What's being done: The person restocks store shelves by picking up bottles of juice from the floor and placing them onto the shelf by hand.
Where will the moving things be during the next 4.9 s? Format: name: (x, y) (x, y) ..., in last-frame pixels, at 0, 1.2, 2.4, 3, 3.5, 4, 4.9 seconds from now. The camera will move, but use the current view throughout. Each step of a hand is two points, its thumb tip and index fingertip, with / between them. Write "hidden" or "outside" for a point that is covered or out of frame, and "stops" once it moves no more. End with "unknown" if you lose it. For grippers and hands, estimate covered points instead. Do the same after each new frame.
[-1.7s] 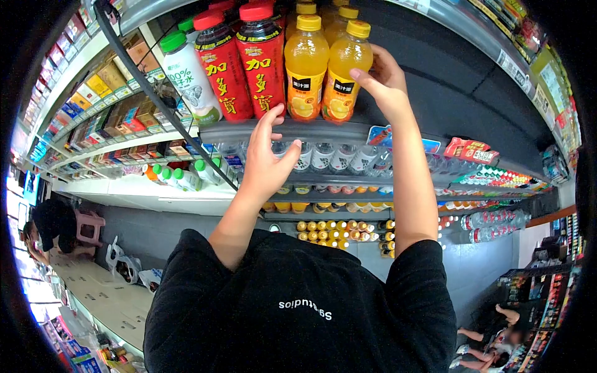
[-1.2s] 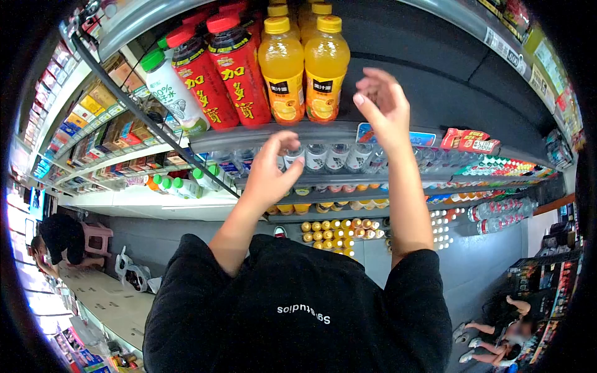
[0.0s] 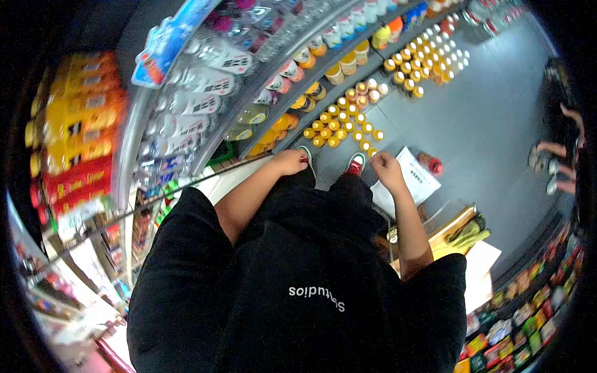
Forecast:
orange juice bottle with yellow cap: (333, 142) (335, 141) (318, 126) (158, 133) (113, 155) (75, 55) (90, 32)
left hand: (308, 166)/(305, 160) (314, 155)/(315, 153) (318, 194)/(329, 134) (137, 163)/(165, 126) (122, 207)/(113, 152) (94, 172)/(70, 160) (66, 158)/(41, 167)
right hand: (372, 161)/(373, 160) (328, 146)/(334, 143) (359, 64)/(339, 56) (157, 162)/(152, 108) (142, 214)/(99, 152) unknown

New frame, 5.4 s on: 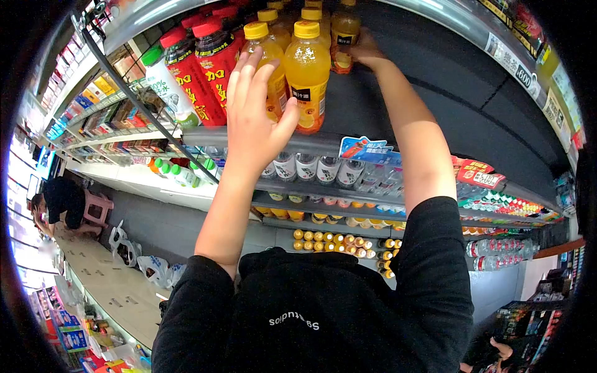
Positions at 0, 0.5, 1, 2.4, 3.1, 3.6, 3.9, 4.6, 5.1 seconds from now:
orange juice bottle with yellow cap: (312, 265) (312, 265) (312, 265) (320, 254) (351, 282) (372, 259) (364, 200) (362, 50) (349, 47)
right hand: (335, 47)/(346, 27) (335, 47)/(337, 29) (385, 72)/(384, 54) (317, 254)/(319, 253) (371, 282)/(369, 277) (417, 253)/(419, 226) (368, 208)/(403, 172) (355, 58)/(371, 35) (341, 57)/(351, 38)

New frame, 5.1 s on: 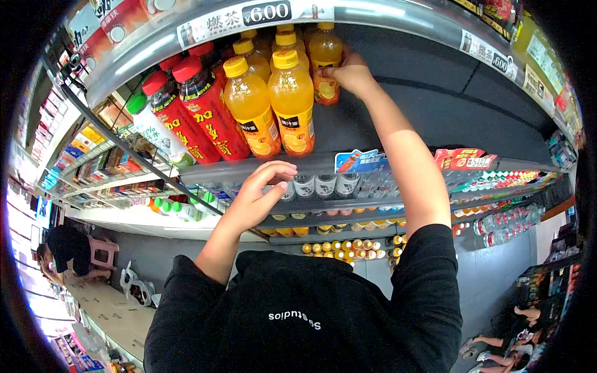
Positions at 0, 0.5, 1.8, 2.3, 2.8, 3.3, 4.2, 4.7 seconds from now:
orange juice bottle with yellow cap: (326, 63) (324, 64) (323, 63) (323, 64) (323, 63) (325, 85) stops
left hand: (285, 186)/(293, 174) (289, 189)/(297, 181) (311, 208)/(320, 200) (302, 205)/(311, 195) (307, 201)/(314, 193) (319, 224)/(326, 219) (309, 260)/(307, 259) (298, 254)/(297, 252)
right hand: (319, 73)/(325, 52) (316, 73)/(323, 50) (319, 84)/(341, 68) (316, 84)/(328, 73) (318, 85)/(329, 72) (434, 189)/(433, 181) (316, 265)/(320, 263) (304, 256)/(307, 257)

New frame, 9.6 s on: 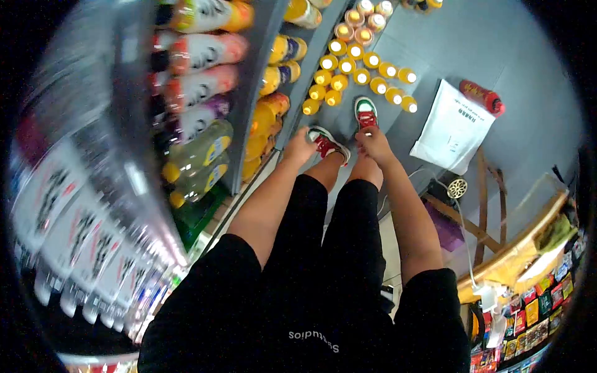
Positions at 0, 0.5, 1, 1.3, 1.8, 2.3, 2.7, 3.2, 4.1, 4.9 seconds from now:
orange juice bottle with yellow cap: (311, 106) (312, 105) (316, 154) outside hidden hidden hidden hidden hidden hidden
left hand: (315, 143)/(306, 128) (314, 114)/(305, 104) (306, 166)/(289, 160) outside unknown
right hand: (356, 134)/(357, 135) (356, 124)/(355, 125) (357, 160)/(356, 136) (368, 346)/outside unknown

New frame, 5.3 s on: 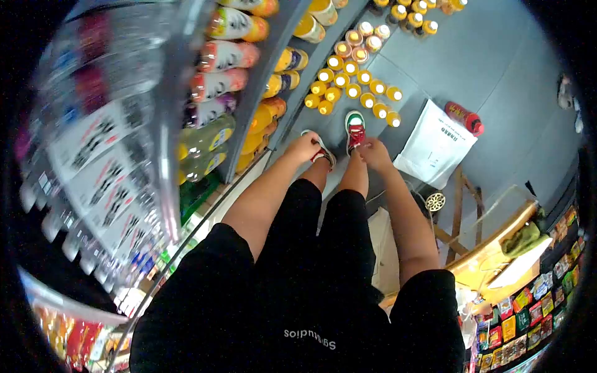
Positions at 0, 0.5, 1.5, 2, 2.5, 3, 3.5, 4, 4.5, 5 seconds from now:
orange juice bottle with yellow cap: (326, 107) (327, 106) outside hidden hidden hidden hidden hidden hidden hidden
left hand: (318, 148)/(317, 142) (329, 113)/(321, 106) outside unknown
right hand: (357, 146)/(362, 146) (344, 133)/(345, 134) (273, 352)/outside unknown

